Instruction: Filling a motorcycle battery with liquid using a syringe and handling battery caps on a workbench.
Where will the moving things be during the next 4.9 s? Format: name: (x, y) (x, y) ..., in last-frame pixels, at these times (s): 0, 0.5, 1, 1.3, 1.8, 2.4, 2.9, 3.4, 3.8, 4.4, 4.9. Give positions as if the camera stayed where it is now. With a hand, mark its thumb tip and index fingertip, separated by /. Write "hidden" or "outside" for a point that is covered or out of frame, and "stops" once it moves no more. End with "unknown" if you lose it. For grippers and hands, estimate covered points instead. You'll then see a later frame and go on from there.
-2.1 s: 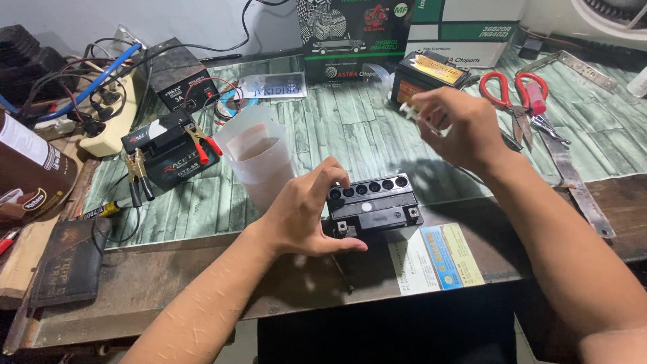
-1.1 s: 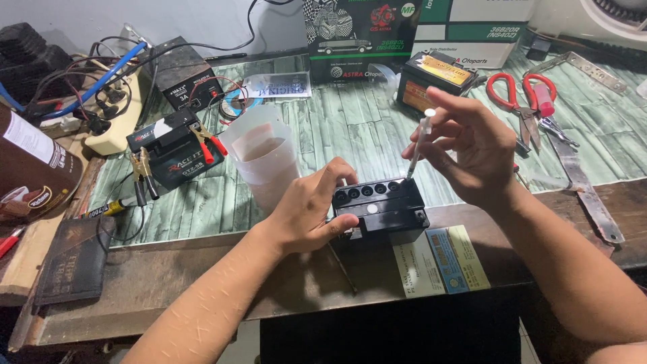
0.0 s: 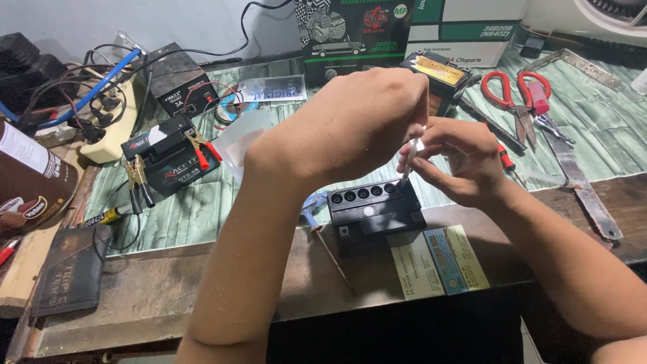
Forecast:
small clear plastic syringe: (411, 155) (411, 154) (413, 152) (413, 150) (412, 147) (415, 144) (417, 143) (423, 140) (447, 121) (336, 30) (292, 66)
left hand: (400, 132)/(406, 133) (399, 109)/(410, 112) (417, 101)/(415, 105) (436, 82)/(416, 95) (417, 92)/(426, 103) (437, 85)/(451, 51) (433, 86)/(441, 72) (448, 74)/(451, 58) (351, 13)/outside outside (289, 58)/(281, 7)
right hand: (407, 162)/(411, 159) (406, 161)/(408, 157) (407, 164)/(404, 161) (408, 163)/(406, 160) (407, 160)/(408, 162) (407, 161)/(407, 165) (410, 162)/(415, 161) (420, 156)/(435, 128) (435, 136)/(487, 75) (305, 67)/outside (281, 78)/outside

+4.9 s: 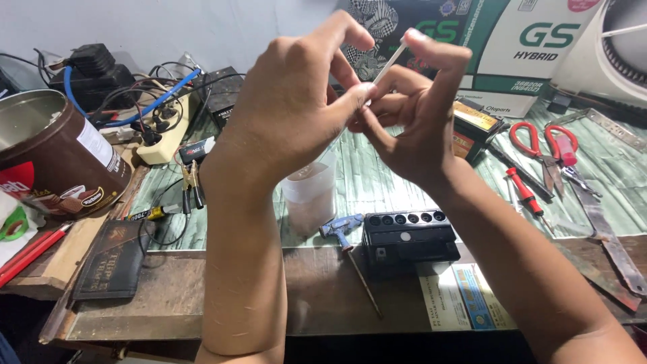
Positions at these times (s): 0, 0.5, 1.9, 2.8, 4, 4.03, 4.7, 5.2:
small clear plastic syringe: (367, 98) (344, 127) (409, 169) (389, 181) stops
left hand: (367, 92)/(371, 52) (353, 101)/(359, 68) (428, 154)/(423, 128) (387, 160)/(400, 165) (384, 147)/(393, 154) (385, 147)/(394, 152) (390, 134)/(405, 115) (391, 124)/(402, 120)
right hand: (351, 106)/(408, 49) (339, 127)/(373, 94) (413, 165)/(460, 148) (385, 183)/(420, 153) (379, 193)/(394, 177) stops

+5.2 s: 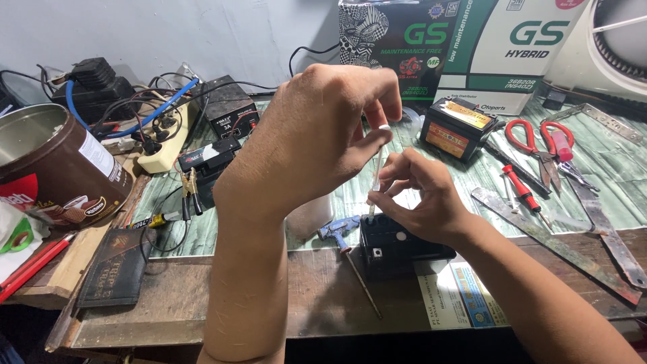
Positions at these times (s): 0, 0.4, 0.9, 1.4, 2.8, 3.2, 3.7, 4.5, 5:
small clear plastic syringe: (376, 182) (379, 133) (334, 65) (335, 77) (399, 170) (389, 179) (385, 192) (386, 194) (387, 188)
left hand: (374, 130)/(384, 127) (386, 90)/(415, 49) (318, 70)/(329, 8) (325, 87)/(345, 51) (412, 140)/(405, 132) (382, 137)/(383, 144) (364, 160)/(378, 173) (382, 165)/(385, 176) (387, 162)/(391, 166)
right hand: (370, 199)/(386, 181) (372, 146)/(391, 131) (328, 101)/(342, 94) (327, 107)/(336, 97) (401, 160)/(407, 140) (388, 170)/(396, 148) (380, 188)/(388, 171) (382, 193)/(383, 185) (381, 193)/(386, 189)

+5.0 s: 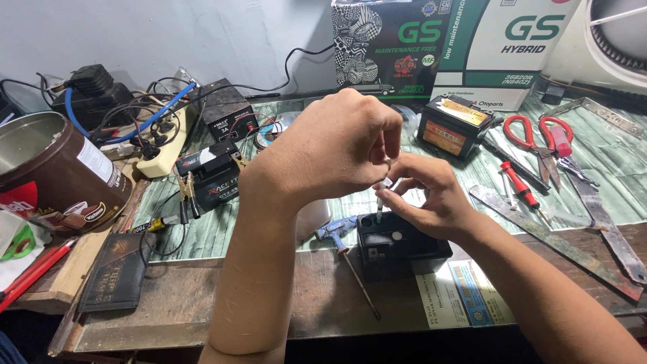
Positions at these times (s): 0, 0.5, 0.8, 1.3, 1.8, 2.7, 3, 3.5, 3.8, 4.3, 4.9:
small clear plastic syringe: (383, 189) (384, 184) (385, 183) (384, 183) (384, 181) (313, 94) (320, 87) (349, 111) (445, 129) (412, 168) (407, 169)
left hand: (382, 163)/(386, 166) (380, 154)/(388, 140) (376, 147)/(386, 130) (380, 135)/(384, 118) (388, 126)/(387, 114) (347, 81)/outside (332, 79)/(325, 61) (347, 97)/(345, 93) (398, 119)/(398, 89) (419, 132)/(415, 130) (409, 138)/(404, 138)
right hand: (378, 194)/(382, 189) (377, 193)/(386, 193) (377, 194)/(387, 194) (376, 195)/(386, 194) (387, 187)/(386, 192) (331, 114)/(318, 111) (316, 110)/(322, 118) (341, 121)/(357, 120) (447, 129)/(445, 123) (415, 160)/(415, 159) (406, 162)/(410, 160)

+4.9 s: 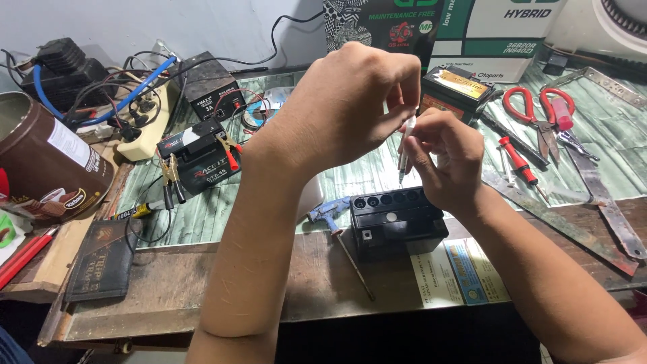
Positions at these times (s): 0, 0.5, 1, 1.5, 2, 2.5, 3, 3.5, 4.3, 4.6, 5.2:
small clear plastic syringe: (406, 145) (397, 157) (404, 165) (405, 167) (407, 167) (403, 165) (403, 164) (404, 164) (405, 166) (406, 159) (407, 141)
left hand: (409, 111)/(404, 111) (398, 123)/(392, 129) (399, 134)/(398, 146) (394, 143)/(389, 122) (416, 177)/(407, 174) (407, 174)/(399, 172) (406, 175)/(400, 177) (405, 178)/(399, 175) (406, 189)/(402, 177) (407, 193)/(401, 182) (407, 180)/(404, 163)
right hand: (405, 138)/(409, 135) (393, 155)/(399, 154) (402, 165)/(400, 151) (408, 155)/(400, 149) (410, 145)/(401, 148) (402, 153)/(413, 146) (418, 147)/(422, 149) (418, 147)/(434, 146) (412, 126)/(421, 125) (412, 116)/(425, 109) (418, 63)/(420, 62)

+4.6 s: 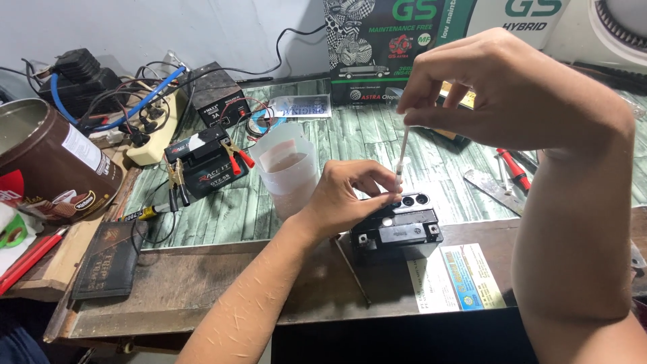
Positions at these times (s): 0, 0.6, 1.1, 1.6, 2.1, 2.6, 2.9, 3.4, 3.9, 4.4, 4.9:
small clear plastic syringe: (400, 167) (400, 149) (409, 149) (408, 148) (407, 149) (413, 167) (410, 173) (412, 175) (412, 175) (410, 171) (408, 159)
left hand: (403, 200)/(397, 189) (401, 187)/(398, 171) (411, 182)/(409, 169) (410, 181)/(408, 172) (412, 182)/(407, 173) (414, 195)/(408, 189) (413, 195)/(407, 187) (412, 188)/(409, 182) (414, 185)/(412, 178) (411, 185)/(409, 181) (411, 185)/(407, 179)
right hand: (404, 126)/(416, 120) (408, 76)/(411, 76) (410, 73)/(412, 62) (410, 80)/(417, 71) (408, 80)/(412, 69) (408, 121)/(421, 117) (410, 138)/(421, 140) (417, 163)/(430, 160) (416, 161)/(426, 162) (412, 145)/(418, 147) (407, 112)/(422, 100)

